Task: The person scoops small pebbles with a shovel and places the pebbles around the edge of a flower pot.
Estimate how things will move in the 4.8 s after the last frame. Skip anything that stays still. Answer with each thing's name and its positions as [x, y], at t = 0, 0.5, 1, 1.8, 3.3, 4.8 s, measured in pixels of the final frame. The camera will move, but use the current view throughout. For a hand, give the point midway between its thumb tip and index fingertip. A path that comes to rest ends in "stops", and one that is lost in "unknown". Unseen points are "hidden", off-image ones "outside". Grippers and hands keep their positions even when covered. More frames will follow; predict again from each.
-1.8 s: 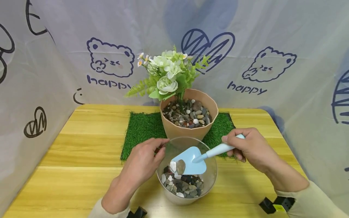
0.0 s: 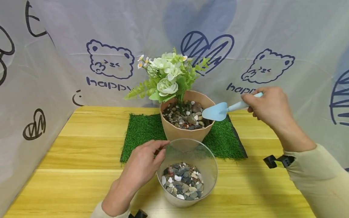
light blue plastic shovel: [225, 110] [225, 108] [216, 126] [195, 161] [192, 169] [193, 177]
right hand: [239, 100] [240, 97] [238, 115] [200, 158] [195, 159] [198, 160]

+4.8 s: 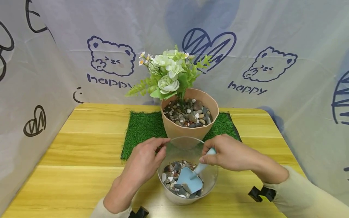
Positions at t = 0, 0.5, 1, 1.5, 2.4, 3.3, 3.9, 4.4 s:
light blue plastic shovel: [194, 175] [194, 176] [192, 174] [191, 173] [192, 173] [215, 129] [230, 109] [230, 106]
right hand: [199, 158] [203, 156] [206, 153] [209, 151] [210, 151] [235, 119] [249, 102] [244, 94]

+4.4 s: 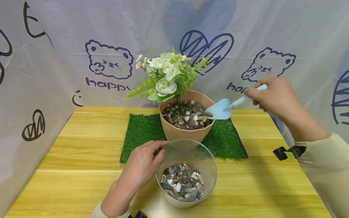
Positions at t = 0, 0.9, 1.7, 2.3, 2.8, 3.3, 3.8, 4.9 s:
light blue plastic shovel: [229, 107] [219, 112] [189, 162] [186, 168] [186, 176] [184, 180] [182, 178] [188, 174]
right hand: [243, 95] [240, 102] [193, 156] [190, 159] [191, 164] [188, 167] [189, 165] [207, 156]

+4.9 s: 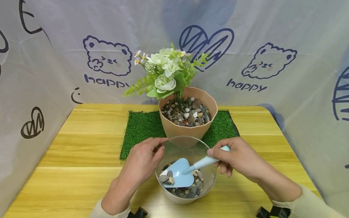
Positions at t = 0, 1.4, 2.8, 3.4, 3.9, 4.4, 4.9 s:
light blue plastic shovel: [188, 171] [197, 159] [216, 138] [227, 107] [218, 97] [213, 96] [216, 102]
right hand: [206, 153] [219, 145] [241, 125] [244, 98] [224, 89] [222, 91] [233, 95]

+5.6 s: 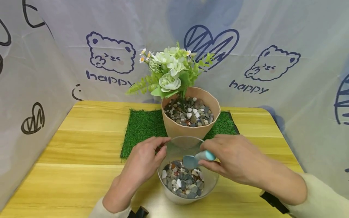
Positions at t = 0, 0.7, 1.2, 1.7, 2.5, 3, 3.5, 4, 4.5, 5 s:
light blue plastic shovel: [195, 159] [194, 162] [194, 170] [197, 175] [194, 180] [193, 179] [193, 179] [188, 173] [193, 164] [193, 165]
right hand: [200, 157] [198, 160] [196, 163] [199, 161] [198, 163] [200, 161] [201, 160] [203, 154] [204, 151] [196, 159]

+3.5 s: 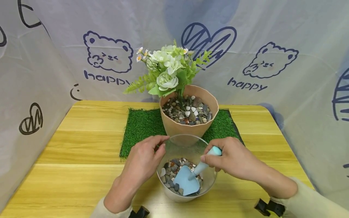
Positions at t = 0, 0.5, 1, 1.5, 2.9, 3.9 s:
light blue plastic shovel: [191, 177] [187, 171] [192, 162] [191, 163] [189, 174] [195, 168]
right hand: [200, 158] [202, 152] [202, 149] [195, 157] [205, 153] [214, 150]

